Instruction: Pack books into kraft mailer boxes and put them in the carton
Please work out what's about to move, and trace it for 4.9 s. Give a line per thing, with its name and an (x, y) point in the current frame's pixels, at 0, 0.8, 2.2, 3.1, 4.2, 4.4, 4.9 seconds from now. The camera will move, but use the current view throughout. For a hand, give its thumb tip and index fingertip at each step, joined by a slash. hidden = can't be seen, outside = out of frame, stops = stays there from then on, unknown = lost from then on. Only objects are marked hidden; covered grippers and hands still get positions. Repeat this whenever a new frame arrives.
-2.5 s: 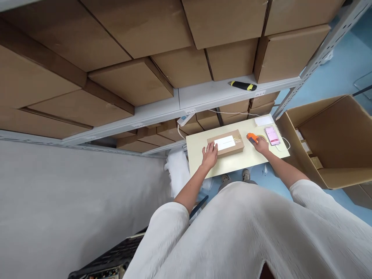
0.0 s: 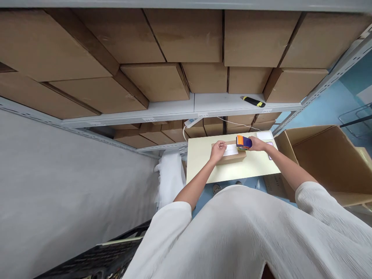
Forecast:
orange and blue tape dispenser: (244, 143) (238, 143) (232, 144) (231, 146) (262, 145) (257, 146) (249, 147)
right hand: (247, 151)/(248, 144) (240, 151)/(242, 144) (240, 149)/(238, 144) (240, 149)/(237, 145) (270, 149)/(266, 144) (266, 151)/(261, 145) (256, 150)/(252, 144)

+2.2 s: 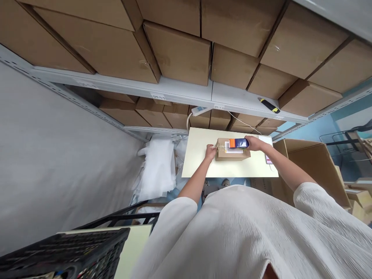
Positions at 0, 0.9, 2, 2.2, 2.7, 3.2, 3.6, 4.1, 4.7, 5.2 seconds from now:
orange and blue tape dispenser: (239, 143) (238, 145) (263, 149) (258, 150) (251, 149) (255, 154) (262, 143) (243, 103) (243, 101) (242, 98)
left hand: (219, 148)/(213, 146) (226, 154)/(226, 140) (223, 154)/(223, 141) (222, 154)/(223, 141) (222, 154)/(224, 142) (223, 154)/(224, 142) (224, 154)/(226, 142) (224, 155)/(227, 144) (223, 154)/(228, 144) (247, 153)/(252, 146)
right hand: (246, 149)/(245, 144) (246, 150)/(244, 144) (270, 154)/(267, 149) (266, 155)/(262, 149) (257, 153)/(254, 147) (255, 160)/(257, 158) (268, 142)/(263, 146) (245, 108)/(247, 100) (251, 109)/(251, 101) (278, 143)/(273, 141)

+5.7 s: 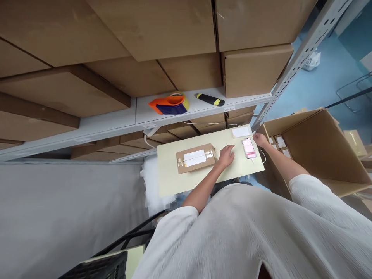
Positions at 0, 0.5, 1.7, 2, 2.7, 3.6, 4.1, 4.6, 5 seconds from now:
white shipping label: (241, 131) (241, 131) (243, 127) (243, 127) (241, 128) (216, 138) (194, 153) (190, 157) (192, 159)
left hand: (232, 153)/(235, 145) (236, 147)/(238, 142) (242, 132)/(243, 127) (243, 133)/(242, 128) (234, 133)/(235, 129) (213, 138)/(207, 129) (182, 149)/(176, 142) (186, 158)/(183, 151) (187, 162)/(180, 151)
right hand: (255, 140)/(253, 138) (249, 134)/(248, 129) (243, 129)/(245, 127) (242, 130)/(244, 127) (250, 130)/(246, 131) (234, 141)/(232, 135) (205, 149)/(207, 147) (199, 157)/(202, 153) (203, 156)/(204, 146)

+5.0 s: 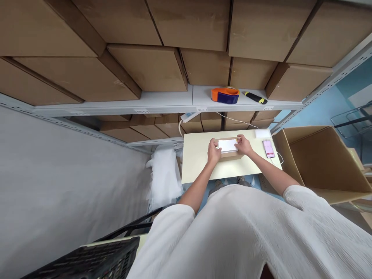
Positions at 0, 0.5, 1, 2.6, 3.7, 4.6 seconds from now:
small kraft mailer box: (228, 148) (228, 148) (227, 148) (263, 147) (326, 164) (302, 163)
white shipping label: (228, 145) (226, 147) (227, 146) (264, 147) (328, 164) (302, 162)
left hand: (220, 148)/(215, 138) (219, 151)/(217, 140) (222, 153)/(226, 146) (257, 158)/(253, 141) (313, 158)/(320, 151) (297, 158)/(298, 155)
right hand: (236, 145)/(236, 137) (235, 146)/(234, 139) (231, 150)/(230, 144) (270, 160)/(278, 147) (328, 176)/(344, 173) (306, 170)/(314, 172)

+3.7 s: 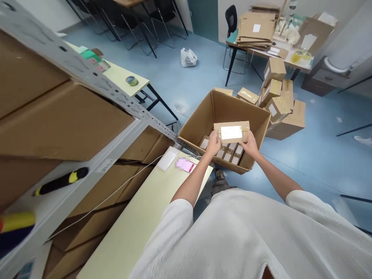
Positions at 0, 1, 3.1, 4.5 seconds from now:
small kraft mailer box: (231, 133) (227, 135) (225, 147) hidden
white shipping label: (231, 133) (226, 135) (224, 148) hidden
left hand: (219, 140)/(218, 128) (219, 139)/(219, 133) (222, 143)/(220, 141) (196, 196)/(195, 193)
right hand: (240, 142)/(246, 128) (233, 139)/(240, 133) (229, 143)/(230, 143) (204, 184)/(203, 181)

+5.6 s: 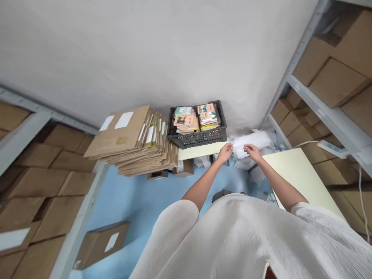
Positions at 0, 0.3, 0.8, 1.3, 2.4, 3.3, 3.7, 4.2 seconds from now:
small peach-colored book: (206, 109) (206, 109) (206, 109) (205, 112) (251, 130) (291, 176) (293, 176) (291, 178)
left hand: (232, 148)/(234, 146) (215, 142)/(217, 138) (204, 120)/(207, 116) (202, 117)/(204, 113) (243, 130)/(247, 130) (280, 168)/(283, 173) (280, 169)/(284, 174) (279, 174)/(284, 175)
right hand: (244, 148)/(244, 147) (228, 137)/(227, 136) (213, 119)/(210, 117) (210, 117)/(208, 115) (257, 135)/(255, 133) (294, 185)/(291, 184) (289, 187)/(289, 184) unknown

